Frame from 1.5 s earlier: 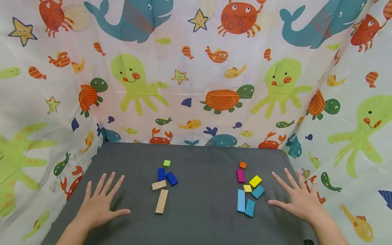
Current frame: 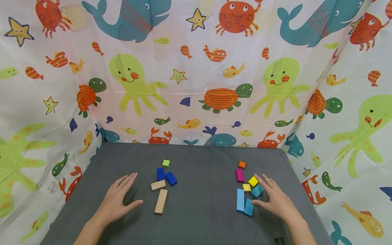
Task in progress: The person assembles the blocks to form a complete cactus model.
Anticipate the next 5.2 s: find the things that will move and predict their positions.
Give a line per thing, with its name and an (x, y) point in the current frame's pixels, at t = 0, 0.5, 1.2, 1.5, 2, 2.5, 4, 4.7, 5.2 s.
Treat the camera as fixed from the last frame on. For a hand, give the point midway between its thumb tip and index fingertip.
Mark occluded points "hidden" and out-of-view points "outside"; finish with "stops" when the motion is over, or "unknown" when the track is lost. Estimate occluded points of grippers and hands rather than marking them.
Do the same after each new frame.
long natural wood block: (161, 201) (161, 201) (161, 201) (161, 201) (161, 202) (161, 202) (192, 219) (200, 225) (200, 225)
long light blue block: (241, 200) (241, 200) (241, 200) (241, 200) (240, 201) (239, 200) (235, 195) (231, 193) (223, 192)
left hand: (143, 186) (152, 190) (162, 200) (165, 201) (167, 199) (165, 199) (197, 216) (204, 223) (202, 221)
right hand: (252, 188) (247, 192) (238, 197) (237, 199) (237, 200) (238, 200) (234, 194) (229, 192) (222, 190)

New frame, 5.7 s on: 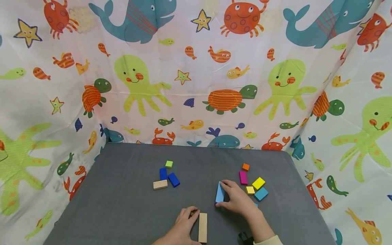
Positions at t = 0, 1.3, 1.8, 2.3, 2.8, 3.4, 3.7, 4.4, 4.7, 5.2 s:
long light blue block: (219, 193) (204, 199) stops
left hand: (204, 226) (205, 225) (205, 225) (205, 225) (205, 225) (207, 216) stops
right hand: (219, 192) (203, 198) unknown

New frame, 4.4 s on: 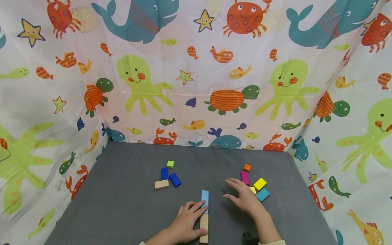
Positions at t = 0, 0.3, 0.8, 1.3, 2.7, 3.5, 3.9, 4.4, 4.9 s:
small yellow cube: (252, 190) (252, 190) (252, 190) (252, 190) (251, 192) (247, 188) (241, 186) (234, 185) (228, 184)
right hand: (226, 188) (233, 186) (242, 185) (247, 187) (250, 191) (246, 187) (241, 185) (233, 184) (227, 183)

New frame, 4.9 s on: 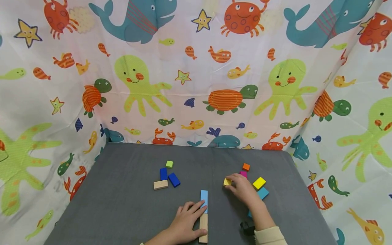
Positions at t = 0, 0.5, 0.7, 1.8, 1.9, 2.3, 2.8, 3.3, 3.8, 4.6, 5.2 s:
small yellow cube: (227, 182) (223, 183) (221, 182) (212, 180) (211, 179) (208, 180) (205, 184) stops
right hand: (227, 182) (222, 183) (221, 182) (212, 179) (211, 179) (207, 180) (205, 183) (204, 185) (204, 184) (212, 183) (222, 183)

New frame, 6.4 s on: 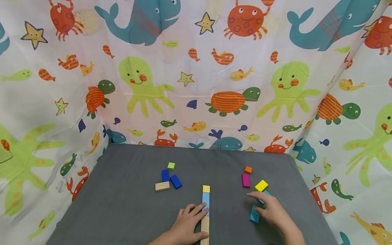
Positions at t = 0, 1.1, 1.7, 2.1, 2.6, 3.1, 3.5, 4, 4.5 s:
teal rectangular block: (255, 214) (254, 215) (249, 208) (240, 202) (228, 199) (221, 199) (218, 199) stops
right hand: (251, 201) (254, 212) (249, 208) (239, 201) (228, 198) (222, 198) (218, 199) (217, 199) (219, 196)

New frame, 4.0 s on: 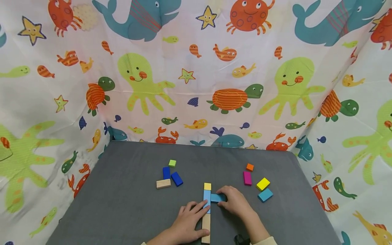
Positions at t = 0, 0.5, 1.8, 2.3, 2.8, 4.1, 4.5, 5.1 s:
teal rectangular block: (265, 195) (265, 195) (265, 195) (265, 195) (265, 195) (265, 196) (263, 193) (248, 189)
right hand: (218, 198) (220, 194) (246, 191) (254, 195) (263, 194) (266, 194) (264, 190) (249, 187)

